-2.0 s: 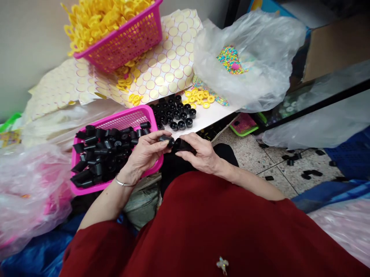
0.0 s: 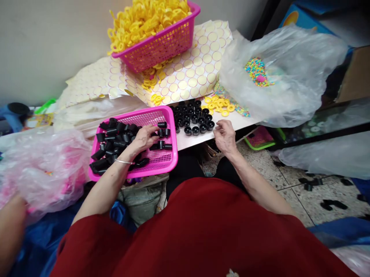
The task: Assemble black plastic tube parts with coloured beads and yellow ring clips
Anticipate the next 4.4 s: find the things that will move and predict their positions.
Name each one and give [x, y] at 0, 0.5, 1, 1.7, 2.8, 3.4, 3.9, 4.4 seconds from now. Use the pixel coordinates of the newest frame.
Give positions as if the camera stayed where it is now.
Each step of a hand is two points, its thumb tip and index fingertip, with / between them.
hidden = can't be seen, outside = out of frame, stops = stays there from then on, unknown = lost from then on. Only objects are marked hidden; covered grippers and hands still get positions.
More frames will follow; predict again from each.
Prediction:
black plastic cup-shaped part: [188, 131] [188, 131] [180, 135] [180, 144] [183, 143] [183, 141] [216, 121] [210, 116]
black plastic tube: [156, 145] [156, 145] [156, 145] [169, 145] [173, 135] [179, 138] hidden hidden
left hand: [159, 137]/[162, 132] [170, 134]/[169, 124] [152, 149]/[157, 145] [177, 153]/[177, 145] [175, 135]/[171, 129] [183, 142]/[177, 133] [154, 129]/[152, 126] [150, 138]/[152, 136]
right hand: [215, 131]/[214, 125] [183, 138]/[180, 127] [178, 139]/[172, 132] [179, 147]/[173, 140] [178, 148]/[174, 138] [177, 147]/[181, 133] [213, 123]/[213, 122] [210, 116]/[208, 112]

